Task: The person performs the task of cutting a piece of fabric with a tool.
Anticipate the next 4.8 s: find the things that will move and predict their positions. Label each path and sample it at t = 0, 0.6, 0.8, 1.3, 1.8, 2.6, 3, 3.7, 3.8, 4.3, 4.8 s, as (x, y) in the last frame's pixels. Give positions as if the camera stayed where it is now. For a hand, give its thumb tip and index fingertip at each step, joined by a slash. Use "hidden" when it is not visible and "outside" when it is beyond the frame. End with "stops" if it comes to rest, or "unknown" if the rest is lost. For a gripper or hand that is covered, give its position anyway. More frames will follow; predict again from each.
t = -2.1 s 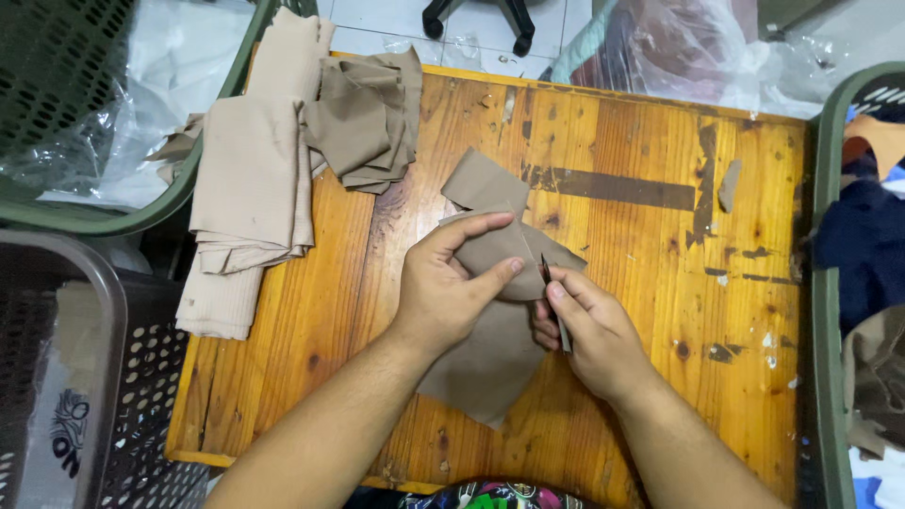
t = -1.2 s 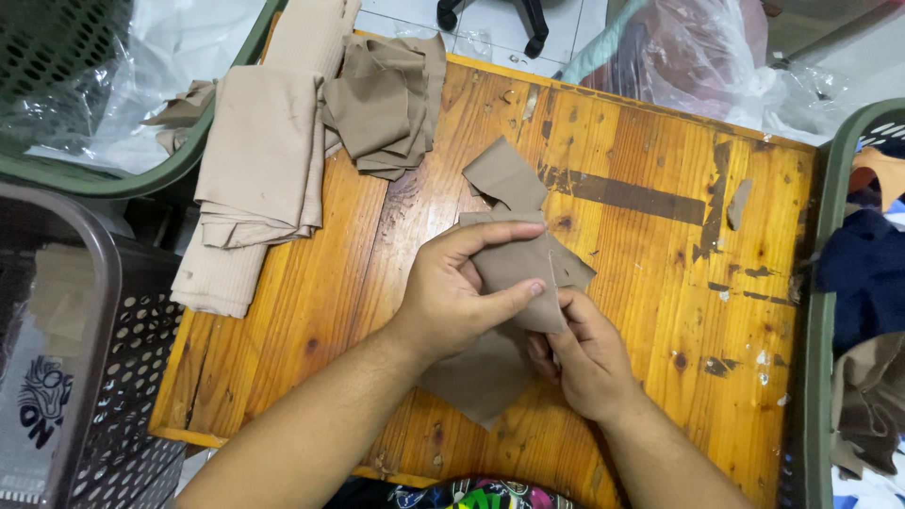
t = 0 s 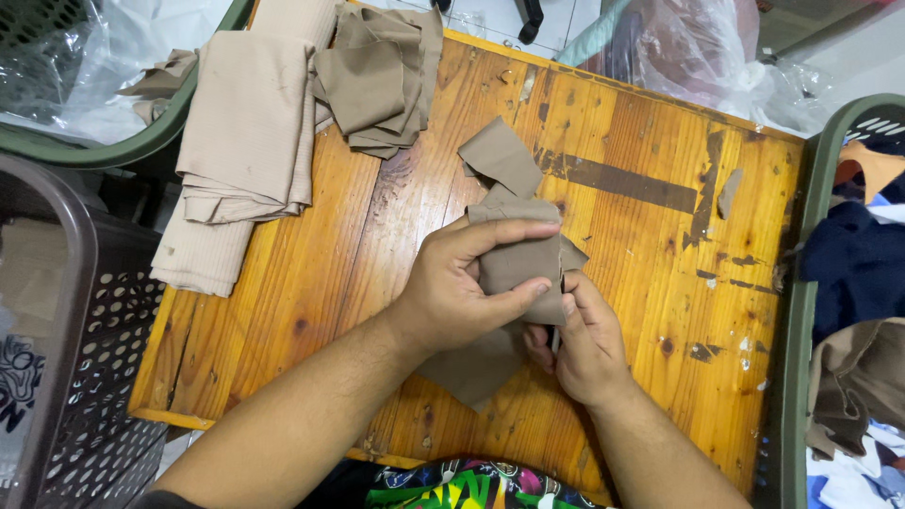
brown fabric piece with stitched seam: (520, 257) (522, 257) (523, 257) (525, 258) (527, 263) (527, 267) (526, 267) (531, 271) stops
left hand: (551, 282)/(551, 226) (554, 280)/(554, 224) (555, 281)/(555, 225) (555, 286)/(555, 226) (551, 270)/(558, 239) (562, 275)/(563, 242) stops

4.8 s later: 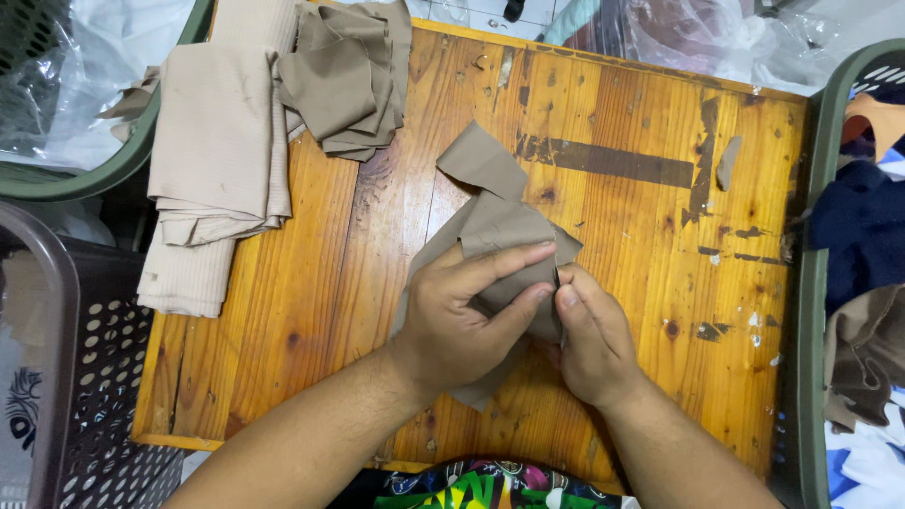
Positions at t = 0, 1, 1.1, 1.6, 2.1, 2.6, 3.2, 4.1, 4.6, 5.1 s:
brown fabric piece with stitched seam: (515, 271) (518, 268) (518, 268) (507, 250) (501, 241) (499, 254) stops
left hand: (546, 283)/(547, 243) (548, 283)/(545, 229) (551, 285)/(549, 228) (519, 255)/(513, 215) (515, 253)/(494, 204) (535, 270)/(509, 211) (535, 267)/(514, 213) stops
right hand: (573, 290)/(538, 301) (578, 284)/(543, 301) (573, 288)/(538, 302) (568, 283)/(529, 291) (536, 310)/(543, 313) (581, 300)/(537, 306) (561, 296)/(522, 311) (562, 291)/(530, 313) stops

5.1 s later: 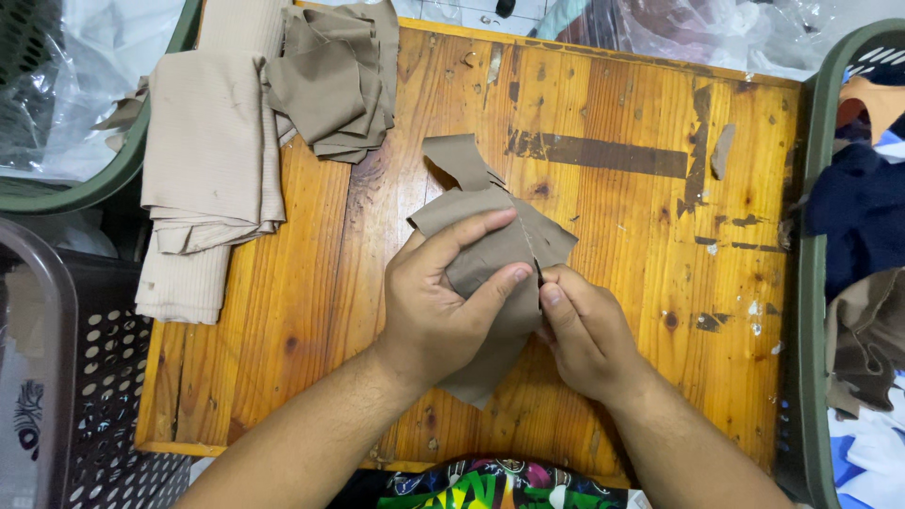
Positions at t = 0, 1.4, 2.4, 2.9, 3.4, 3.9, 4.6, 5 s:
left hand: (524, 260)/(506, 206) (519, 264)/(515, 235) (524, 264)/(522, 235) (526, 265)/(520, 235) (526, 266)/(523, 237) (524, 268)/(524, 239) (528, 268)/(526, 239) (536, 272)/(534, 242)

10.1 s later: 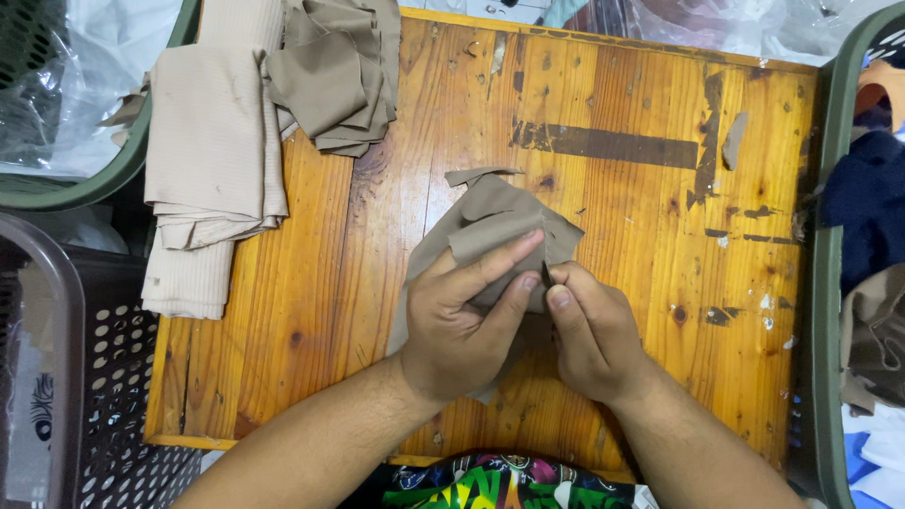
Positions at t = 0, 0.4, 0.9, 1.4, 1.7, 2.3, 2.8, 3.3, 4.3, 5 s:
small black thread snips: (547, 280) (551, 279) (553, 280) (555, 282) (561, 281) (561, 284) (564, 282) (585, 283) (551, 287) (551, 287)
left hand: (531, 271)/(533, 232) (536, 277)/(529, 228) (539, 279)/(531, 230) (539, 277)/(527, 224) (540, 283)/(528, 230) (550, 289)/(544, 238) (550, 295)/(544, 240) (541, 285)/(535, 230) (532, 276)/(501, 207) (535, 282)/(507, 213)
right hand: (565, 287)/(535, 302) (570, 286)/(538, 305) (571, 285)/(539, 306) (573, 287)/(537, 305) (580, 285)/(543, 303) (578, 289)/(542, 307) (583, 287)/(549, 305) (550, 291)/(558, 273) (562, 299)/(543, 309) (562, 301)/(545, 310)

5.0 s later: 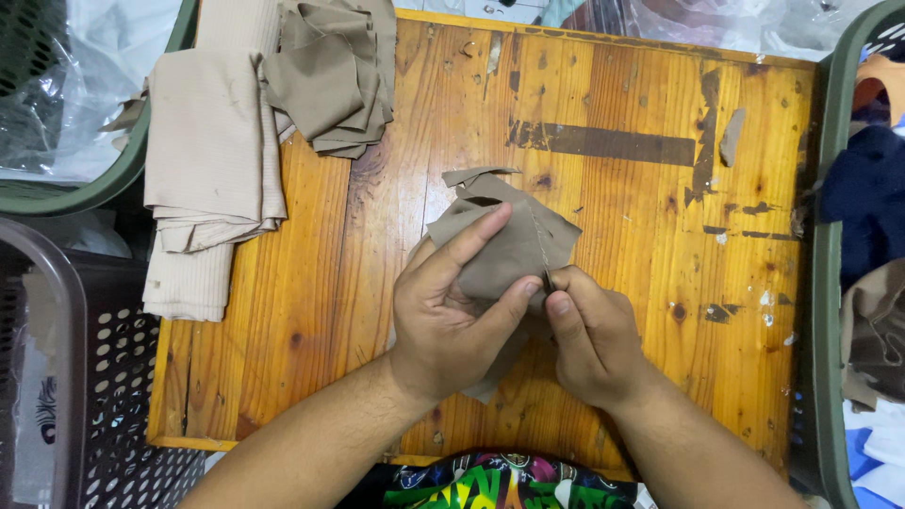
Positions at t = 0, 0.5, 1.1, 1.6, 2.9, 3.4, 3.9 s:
brown fabric piece with stitched seam: (506, 254) (507, 253) (510, 251) (489, 242) (498, 256) stops
small black thread snips: (547, 286) (548, 285) (565, 277) (572, 290) (551, 282) stops
left hand: (530, 280)/(501, 212) (532, 279)/(501, 214) (532, 275)/(500, 210) (509, 254)/(485, 199) (523, 269)/(502, 209) (529, 278)/(508, 220) (527, 275)/(498, 216)
right hand: (558, 299)/(542, 309) (557, 299)/(540, 309) (577, 284)/(554, 300) (534, 296)/(540, 294) (560, 293)/(546, 306) stops

